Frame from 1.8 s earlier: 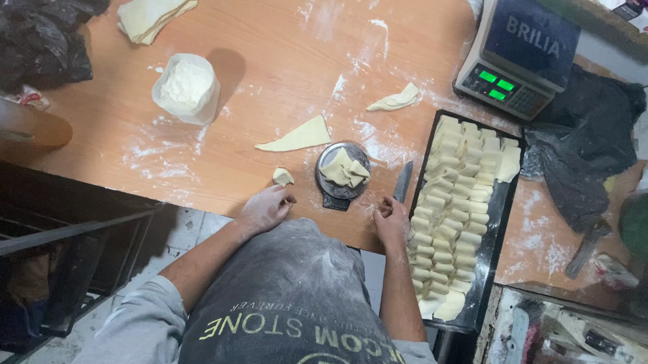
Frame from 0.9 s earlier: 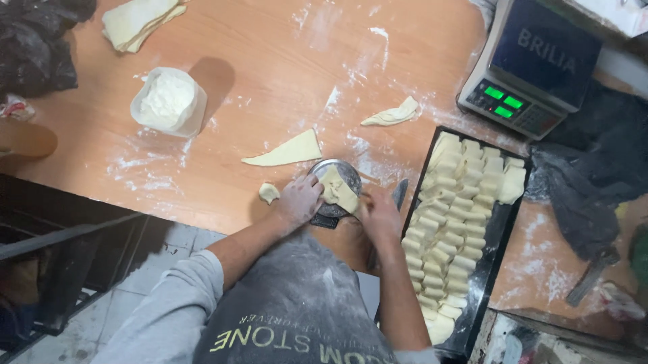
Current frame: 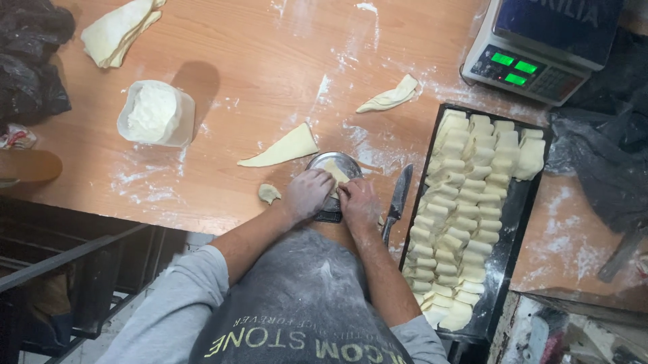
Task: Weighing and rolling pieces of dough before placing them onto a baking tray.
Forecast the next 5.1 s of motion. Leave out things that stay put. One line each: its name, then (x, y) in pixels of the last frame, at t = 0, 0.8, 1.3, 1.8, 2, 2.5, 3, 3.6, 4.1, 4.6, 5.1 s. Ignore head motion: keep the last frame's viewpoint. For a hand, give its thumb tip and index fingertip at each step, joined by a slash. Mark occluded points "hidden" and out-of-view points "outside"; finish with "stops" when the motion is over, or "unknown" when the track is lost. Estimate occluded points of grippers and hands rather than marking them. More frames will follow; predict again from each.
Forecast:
patched dough triangle: (335, 176) (336, 185) (329, 180) (341, 193) (339, 188) (338, 182) (415, 191) (497, 180) (517, 176) stops
long dough triangle: (287, 148) (287, 148) (287, 148) (287, 148) (287, 148) (287, 148) (287, 148) (287, 148) (320, 142) (270, 155) (285, 201)
left hand: (330, 192)/(331, 180) (323, 190)/(328, 184) (328, 214)/(341, 195) (334, 211)/(343, 185) (322, 224)/(332, 191) (319, 170)/(314, 162) (455, 164)/(449, 174) (557, 177)/(569, 157) (316, 155)/(324, 142) (285, 153)/(287, 148) (291, 189)/(277, 197)
right hand: (338, 191)/(342, 187) (343, 202)/(351, 185) (341, 197)/(346, 193) (350, 218)/(363, 200) (359, 220)/(367, 214) (384, 216)/(383, 211) (448, 196)/(457, 190) (539, 201)/(549, 207) (512, 172)/(516, 164) (327, 210)/(335, 192) (271, 214)/(277, 213)

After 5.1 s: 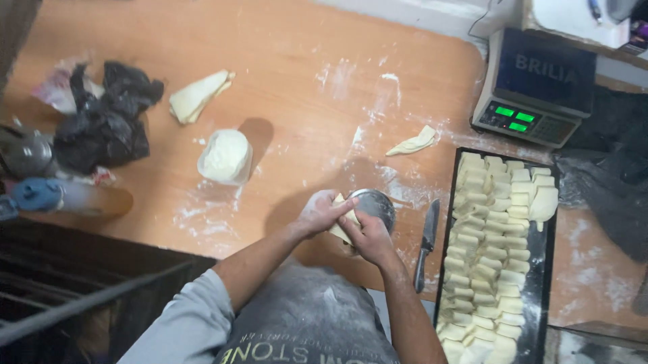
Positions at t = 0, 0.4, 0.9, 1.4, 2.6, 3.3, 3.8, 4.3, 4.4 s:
long dough triangle: (344, 219) (363, 221) (370, 215) (370, 215) (370, 215) (370, 215) (362, 217) (380, 230) (380, 229)
small dough lump: (307, 227) (307, 227) (305, 226) (351, 212) (379, 211) (379, 211) hidden hidden hidden
tapered dough scrap: (417, 141) (417, 141) (417, 141) (417, 141) (417, 141) (356, 156) (278, 228) (256, 236) (256, 236)
left hand: (354, 204)/(339, 215) (354, 193)/(333, 192) (307, 225)/(304, 209) (355, 217)/(348, 207) (298, 263)/(291, 258) (322, 239)/(314, 228) (280, 243)/(272, 227) (362, 224)/(362, 220) (362, 224)/(360, 221)
right hand: (341, 222)/(343, 224) (409, 242)/(413, 252) (389, 220)/(395, 223) (392, 261)/(400, 264) (427, 157)/(426, 141) (379, 149)/(374, 145) (368, 222)/(369, 203) (403, 248)/(407, 240) (405, 249)/(409, 241)

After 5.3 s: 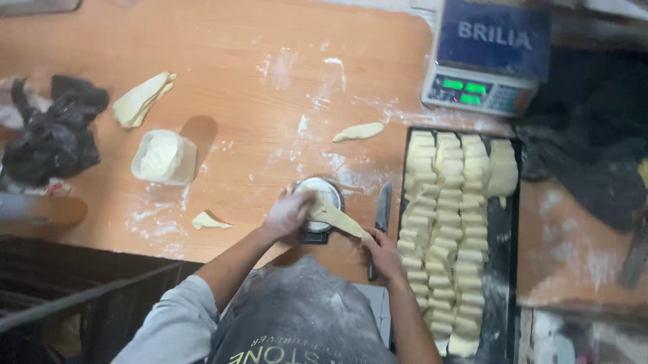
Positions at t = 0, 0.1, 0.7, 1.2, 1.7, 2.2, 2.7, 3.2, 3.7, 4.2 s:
long dough triangle: (331, 213) (326, 214) (380, 218) (508, 197) (524, 192) stops
stack of dough triangles: (141, 99) (141, 99) (141, 99) (141, 99) (141, 99) (141, 99) (146, 85) (164, 67) (241, 150) (246, 138)
left hand: (310, 214)/(317, 199) (301, 199)/(311, 184) (373, 206)/(373, 212) (516, 190)/(520, 168) (445, 201)/(448, 186) (175, 199)/(169, 191) (114, 84)/(114, 103) (150, 59)/(140, 45) (222, 134)/(217, 111) (227, 148)/(233, 141)
right hand: (362, 237)/(363, 230) (358, 236)/(358, 232) (373, 216)/(378, 208) (508, 210)/(511, 215) (516, 195)/(530, 190) (307, 179)/(310, 170) (253, 218)/(261, 211) (257, 222)/(265, 219) (276, 228)/(284, 224) (269, 228)/(277, 220)

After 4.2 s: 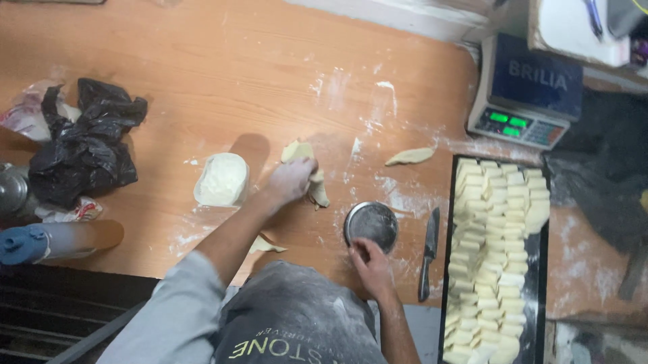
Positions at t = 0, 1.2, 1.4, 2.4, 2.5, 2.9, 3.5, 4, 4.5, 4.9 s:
dough triangle: hidden (305, 218) (305, 214) (333, 236) (351, 237) (375, 221) (365, 218) (365, 218) (365, 218) (352, 217)
left hand: (309, 177)/(312, 170) (298, 200)/(299, 192) (299, 211)/(301, 206) (313, 185)/(304, 190) (337, 196)/(324, 201) (364, 209)/(355, 204) (334, 233)/(325, 225) (315, 262)/(311, 256) (315, 262)/(314, 255) (383, 240)/(383, 229)
right hand: (352, 251)/(353, 243) (350, 282)/(353, 270) (348, 276)/(351, 265) (396, 288)/(389, 289) (422, 284)/(415, 286) (424, 240)/(423, 238) (428, 251)/(430, 246) (424, 269)/(429, 265) (415, 266)/(423, 255) (386, 234)/(389, 224)

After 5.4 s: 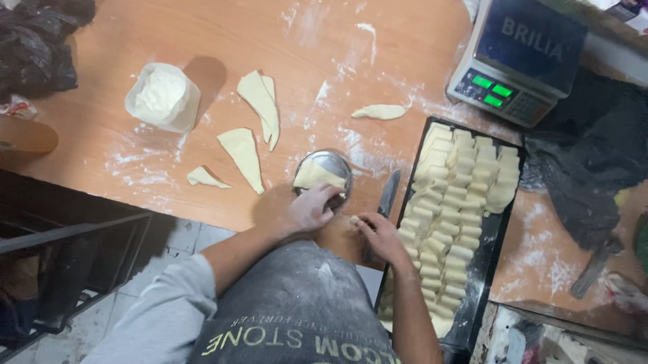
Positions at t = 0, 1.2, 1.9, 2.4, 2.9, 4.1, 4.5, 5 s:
dough triangle: (318, 177) (329, 187) (380, 179) (543, 218) (552, 210) (485, 207) stops
dough triangle: (242, 155) (242, 155) (242, 155) (242, 155) (242, 155) (236, 189) (260, 192) (308, 178)
left hand: (333, 209)/(341, 189) (317, 177)/(323, 168) (349, 170)/(346, 160) (513, 192)/(497, 188) (516, 208)/(533, 197) (229, 180)/(238, 176) (261, 140)/(254, 145) (294, 150)/(281, 154)
right hand: (358, 223)/(357, 218) (352, 199)/(357, 200) (431, 201)/(432, 197) (509, 213)/(506, 204) (507, 229)/(522, 229) (230, 196)/(231, 184) (283, 233)/(283, 243) (343, 205)/(348, 207)

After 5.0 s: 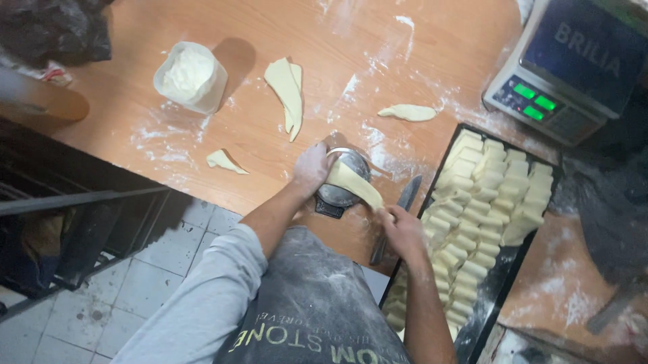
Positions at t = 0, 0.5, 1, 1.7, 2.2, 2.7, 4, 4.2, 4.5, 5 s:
tapered dough scrap: (223, 161) (223, 161) (223, 161) (275, 190) (281, 246) (280, 227) (280, 217) (264, 204) (240, 182) (240, 182)
left hand: (339, 152)/(326, 153) (277, 207)/(278, 198) (315, 238)/(314, 228) (266, 198)/(265, 187) (278, 242)/(275, 244) (283, 237)/(272, 233) (284, 226)/(283, 217) (269, 194)/(268, 186) (330, 186)/(332, 177) (333, 178)/(327, 172)
right hand: (380, 210)/(384, 212) (382, 217)/(390, 216) (317, 235)/(315, 228) (283, 210)/(294, 189) (313, 214)/(310, 211) (302, 227)/(306, 214) (315, 229)/(321, 221) (349, 195)/(357, 191) (346, 180)/(356, 179) (368, 199)/(375, 191)

